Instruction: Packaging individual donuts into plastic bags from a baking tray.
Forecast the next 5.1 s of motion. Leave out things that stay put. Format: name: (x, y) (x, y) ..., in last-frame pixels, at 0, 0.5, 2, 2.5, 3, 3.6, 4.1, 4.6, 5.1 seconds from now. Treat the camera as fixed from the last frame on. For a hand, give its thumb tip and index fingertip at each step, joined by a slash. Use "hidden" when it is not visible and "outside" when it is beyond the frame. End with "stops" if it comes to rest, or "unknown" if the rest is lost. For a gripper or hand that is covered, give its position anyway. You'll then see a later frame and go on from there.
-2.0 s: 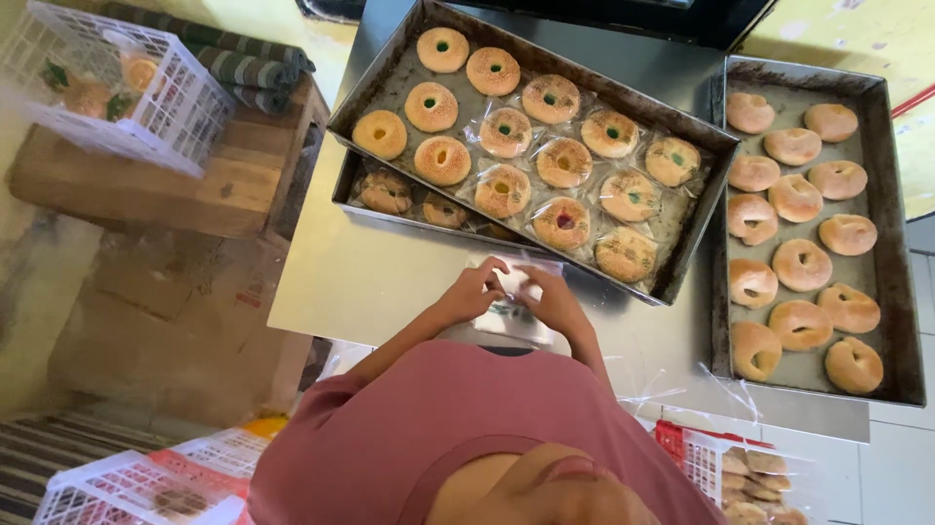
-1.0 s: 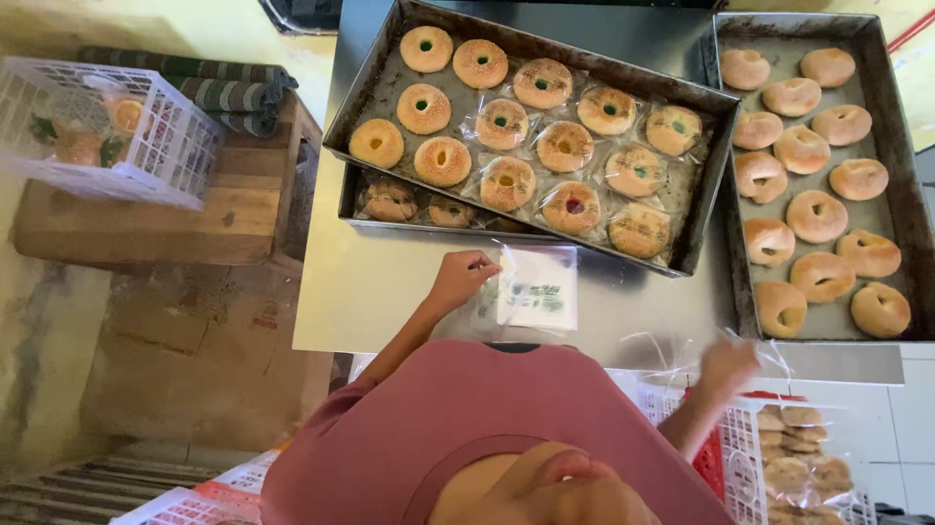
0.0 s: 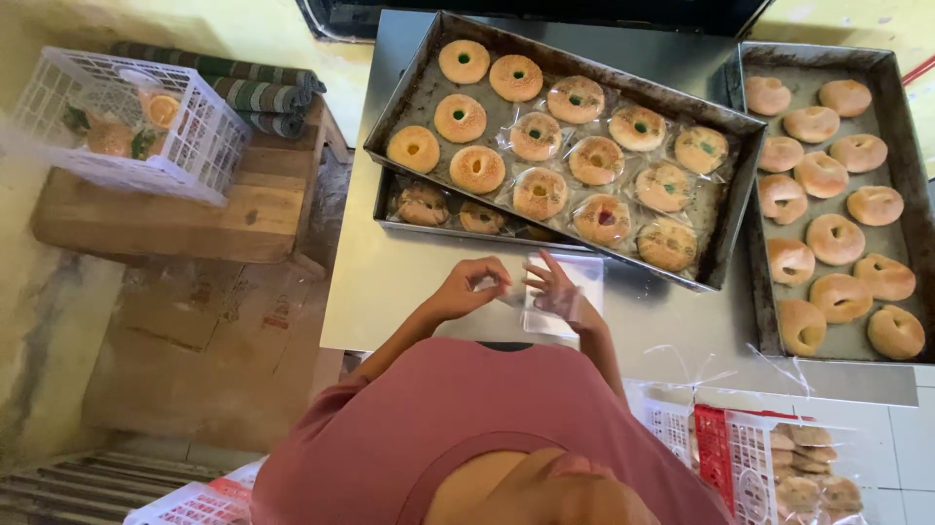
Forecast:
clear printed plastic bag: (504, 296) (504, 291) (479, 291) (450, 279) (483, 269) (433, 272) (432, 278) (379, 254) (392, 246)
left hand: (501, 292)/(508, 288) (503, 305)/(508, 285) (458, 285)/(471, 282) (435, 274)/(450, 252) (466, 306)/(490, 291) (395, 275)/(413, 244) (400, 287)/(417, 257) (370, 271)/(375, 243) (373, 265)/(370, 238)
right hand: (575, 285)/(541, 250) (526, 285)/(525, 284) (505, 274)/(507, 259) (458, 289)/(444, 278) (478, 278)/(477, 270) (475, 206)/(475, 200) (476, 140)/(487, 143) (476, 130)/(485, 142) (490, 159)/(490, 157)

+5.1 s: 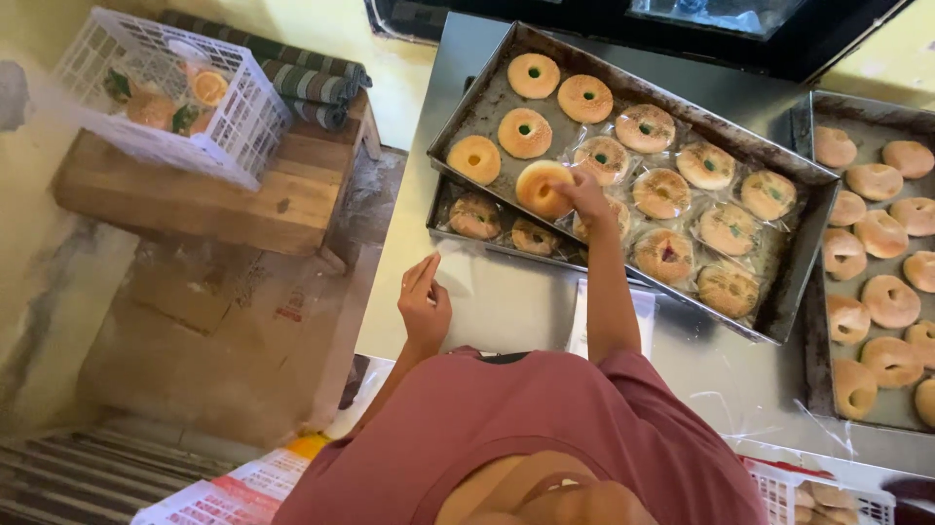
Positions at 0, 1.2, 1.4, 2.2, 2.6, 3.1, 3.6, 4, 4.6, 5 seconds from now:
sesame donut with yellow filling: (545, 188) (549, 322) (565, 320) (664, 303) (674, 295) (657, 289) (655, 284) (646, 308) (646, 324) (640, 335)
clear printed plastic bag: (456, 265) (547, 265) (563, 268) (636, 281) (654, 283) (644, 283) (645, 281) (637, 302) (637, 316) (633, 323)
left hand: (433, 282)/(435, 256) (538, 305)/(534, 272) (559, 307)/(555, 275) (628, 316)/(651, 296) (646, 328)/(685, 308) (646, 338)/(679, 322) (621, 297)/(638, 261) (616, 309)/(635, 272) (618, 307)/(623, 276) (596, 280)/(608, 265)
right hand: (551, 183)/(549, 180) (573, 296)/(540, 284) (593, 299)/(565, 299) (701, 302)/(656, 284) (714, 300)/(663, 278) (698, 290)/(664, 267) (688, 304)/(644, 293) (642, 346)/(687, 287) (625, 345)/(634, 298) (651, 331)/(639, 320)

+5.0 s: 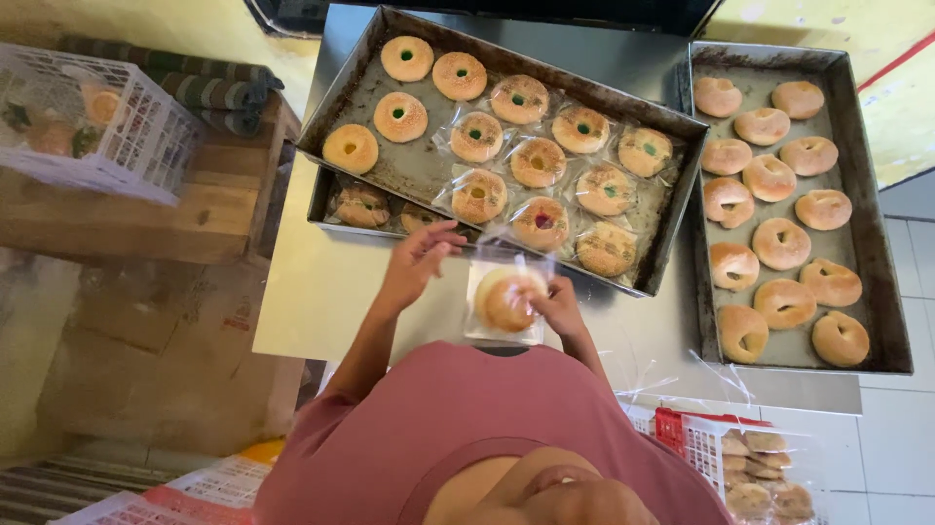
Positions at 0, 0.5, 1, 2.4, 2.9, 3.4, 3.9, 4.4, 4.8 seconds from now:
sesame donut with yellow filling: (510, 299) (514, 291) (502, 280) (505, 283) (507, 278) (509, 277) (500, 279) (496, 283) (492, 284)
left hand: (444, 249)/(455, 232) (490, 263)/(500, 254) (460, 246)/(469, 249) (487, 253)/(494, 221) (490, 253)/(497, 222) (492, 256)/(504, 226) (467, 246)/(485, 228) (461, 240)/(478, 226) (456, 237)/(469, 223)
right hand: (525, 294)/(518, 286) (554, 264)/(533, 259) (555, 255)/(536, 268) (505, 216)/(508, 215) (505, 233)/(512, 223) (525, 219)/(525, 216) (620, 187)/(615, 193) (689, 193)/(687, 197) (623, 226)/(629, 210)

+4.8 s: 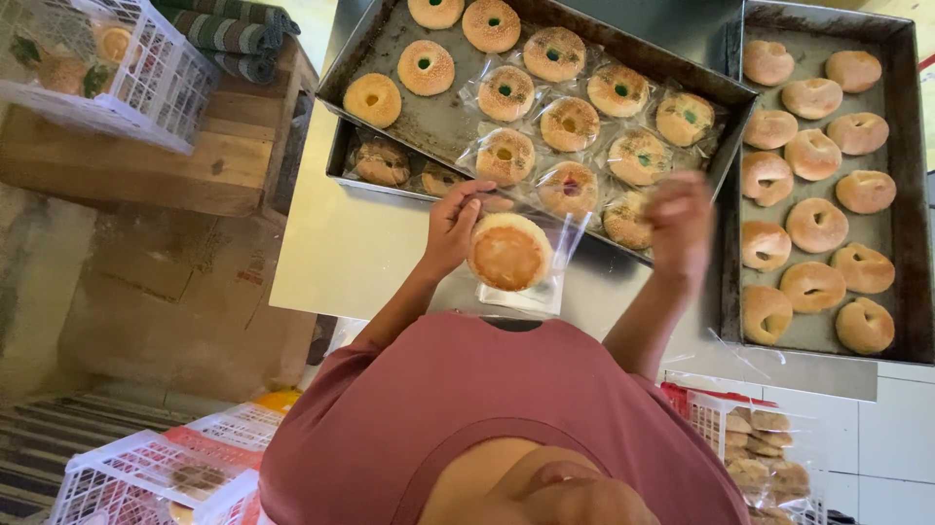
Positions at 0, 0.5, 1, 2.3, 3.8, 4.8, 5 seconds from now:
sesame donut with yellow filling: (508, 252) (513, 241) (518, 249) (430, 120) (454, 131) stops
clear printed plastic bag: (517, 245) (516, 236) (519, 246) (430, 120) (454, 131) stops
left hand: (475, 201)/(489, 186) (473, 197)/(485, 184) (464, 204)/(475, 207) (467, 143)/(463, 107) (503, 301)/(512, 289) (502, 255)/(499, 234) (481, 258)/(474, 212)
right hand: (654, 199)/(662, 182) (569, 224)/(564, 198) (589, 229)/(581, 227) (649, 238)/(646, 230) (632, 320)/(654, 282) (532, 262)/(532, 257) (533, 247)/(533, 247)

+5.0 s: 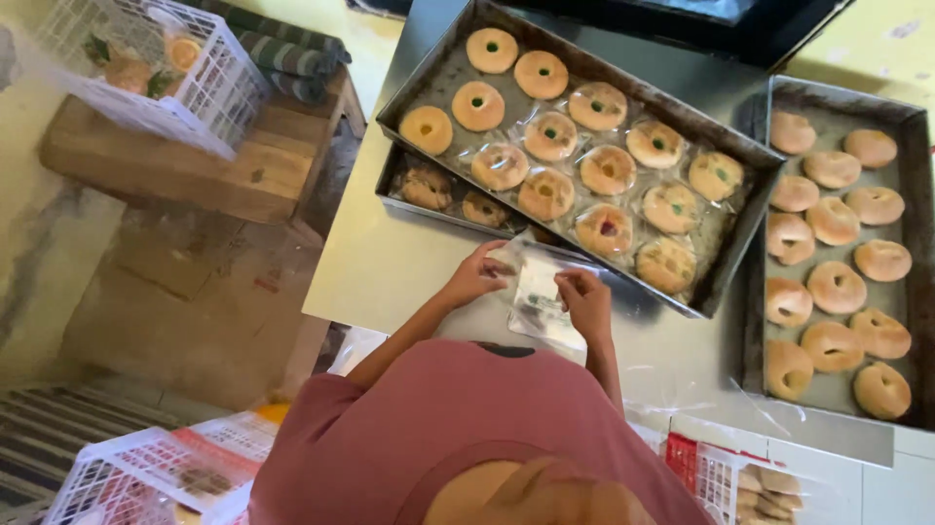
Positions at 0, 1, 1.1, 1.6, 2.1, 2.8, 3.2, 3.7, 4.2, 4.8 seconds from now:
sesame donut with yellow filling: (425, 130) (425, 130) (425, 130) (425, 130) (425, 130) (425, 130) (425, 130) (425, 130) (425, 130) (404, 118)
clear printed plastic bag: (538, 287) (477, 232) (477, 229) (460, 234) (477, 242) (487, 256) (502, 284) (516, 275) (417, 254) (343, 286)
left hand: (507, 283)/(504, 238) (461, 245)/(463, 232) (463, 243)/(458, 228) (448, 247)/(436, 228) (487, 278)/(492, 272) (484, 278)/(487, 280) (494, 271)/(496, 268) (507, 286)/(523, 279) (391, 258)/(399, 246) (308, 291)/(313, 274)
right hand: (559, 278)/(558, 278) (494, 252)/(492, 260) (494, 248)/(493, 260) (470, 265)/(461, 275) (491, 278)/(494, 253) (556, 261)/(563, 251) (503, 290)/(501, 277) (514, 290)/(515, 275) (439, 237)/(434, 231) (394, 111)/(417, 91)

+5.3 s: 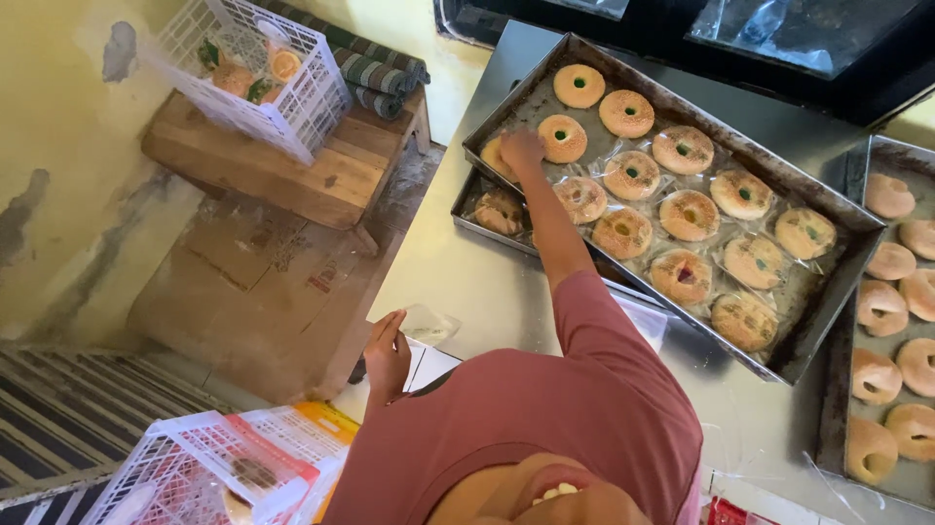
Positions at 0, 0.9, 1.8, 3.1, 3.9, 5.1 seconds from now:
sesame donut with yellow filling: (501, 156) (514, 167) (697, 290) (698, 357) (709, 361) (666, 324)
clear printed plastic bag: (427, 325) (441, 316) (591, 290) (690, 329) (688, 340) (659, 320)
left hand: (398, 330)/(403, 312) (410, 316)/(418, 297) (557, 308)/(567, 283) (684, 350)/(702, 334) (666, 349)/(693, 333) (678, 364)/(704, 347)
right hand: (503, 130)/(521, 131) (519, 146)/(529, 159) (731, 291)/(699, 275) (745, 356)/(708, 334) (724, 385)/(699, 340) (689, 337)/(672, 324)

